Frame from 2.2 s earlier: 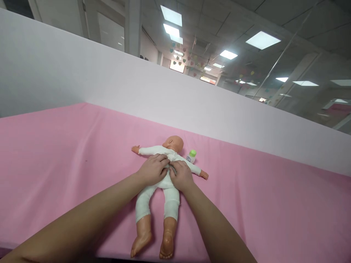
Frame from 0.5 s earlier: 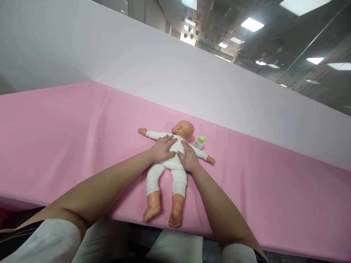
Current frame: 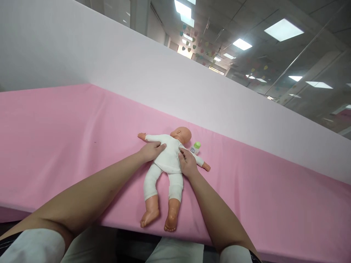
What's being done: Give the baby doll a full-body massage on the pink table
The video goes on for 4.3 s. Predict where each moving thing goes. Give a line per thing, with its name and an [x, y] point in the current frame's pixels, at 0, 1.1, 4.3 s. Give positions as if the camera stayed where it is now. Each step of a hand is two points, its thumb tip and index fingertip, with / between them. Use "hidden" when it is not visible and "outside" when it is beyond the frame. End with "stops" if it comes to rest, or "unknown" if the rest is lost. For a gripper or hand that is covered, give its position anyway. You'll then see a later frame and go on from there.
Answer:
baby doll in white outfit: [171, 157] [177, 168] [177, 165]
left hand: [167, 144]/[163, 151] [180, 164]/[182, 161] [175, 156]/[166, 162]

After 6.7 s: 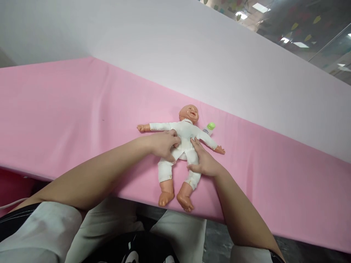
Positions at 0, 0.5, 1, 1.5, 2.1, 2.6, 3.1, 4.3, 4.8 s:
baby doll in white outfit: [184, 143] [180, 146] [181, 145] [178, 149] stops
left hand: [174, 163]/[175, 150] [179, 140]/[172, 138] [191, 107]/[182, 105] [187, 115]/[184, 109] [183, 113]/[183, 109] [186, 115]/[183, 111] [182, 113]/[182, 110] [185, 115]/[183, 109] [187, 113]/[185, 110]
right hand: [187, 168]/[191, 138] [191, 150]/[190, 141] [195, 108]/[195, 106] [188, 116]/[193, 112] [192, 118]/[194, 113] [188, 115]/[194, 114] [193, 118]/[194, 113] [191, 118]/[194, 112] [192, 115]/[194, 114]

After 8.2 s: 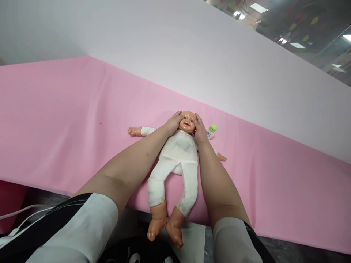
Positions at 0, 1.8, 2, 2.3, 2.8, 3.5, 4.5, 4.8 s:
left hand: [185, 115]/[185, 111] [184, 119]/[184, 116] [187, 124]/[184, 116] [183, 120]/[183, 115] [186, 123]/[183, 114] [181, 117]/[183, 114] [180, 116]/[181, 113] [187, 124]/[183, 116]

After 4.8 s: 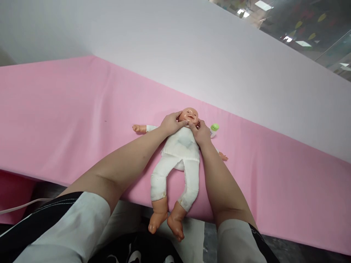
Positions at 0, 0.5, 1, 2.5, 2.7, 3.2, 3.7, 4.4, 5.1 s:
left hand: [189, 122]/[185, 114] [186, 118]/[186, 114] [189, 123]/[185, 113] [184, 117]/[185, 112] [183, 115]/[184, 113] [189, 113]/[189, 108] [221, 119]/[218, 127] [204, 110]/[203, 115] [193, 104]/[205, 112]
right hand: [189, 122]/[195, 120] [195, 120]/[195, 119] [188, 123]/[195, 121] [193, 122]/[195, 120] [198, 121]/[195, 122] [210, 134]/[216, 123] [207, 137]/[212, 123] [205, 130]/[206, 120] [184, 144]/[193, 117]

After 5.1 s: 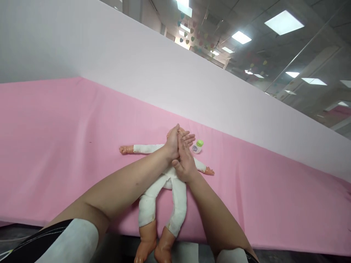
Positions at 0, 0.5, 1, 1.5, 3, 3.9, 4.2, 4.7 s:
left hand: [180, 124]/[191, 130] [172, 116]/[184, 122] [182, 124]/[194, 134] [175, 123]/[190, 131] [167, 150]/[170, 150] [182, 191]/[191, 185] [178, 166]/[183, 156] [167, 150]/[171, 146]
right hand: [173, 161]/[180, 136] [170, 163]/[171, 140] [175, 155]/[181, 136] [166, 168]/[173, 140] [163, 202]/[157, 173] [188, 159]/[183, 151] [187, 160]/[182, 150] [179, 167]/[176, 155]

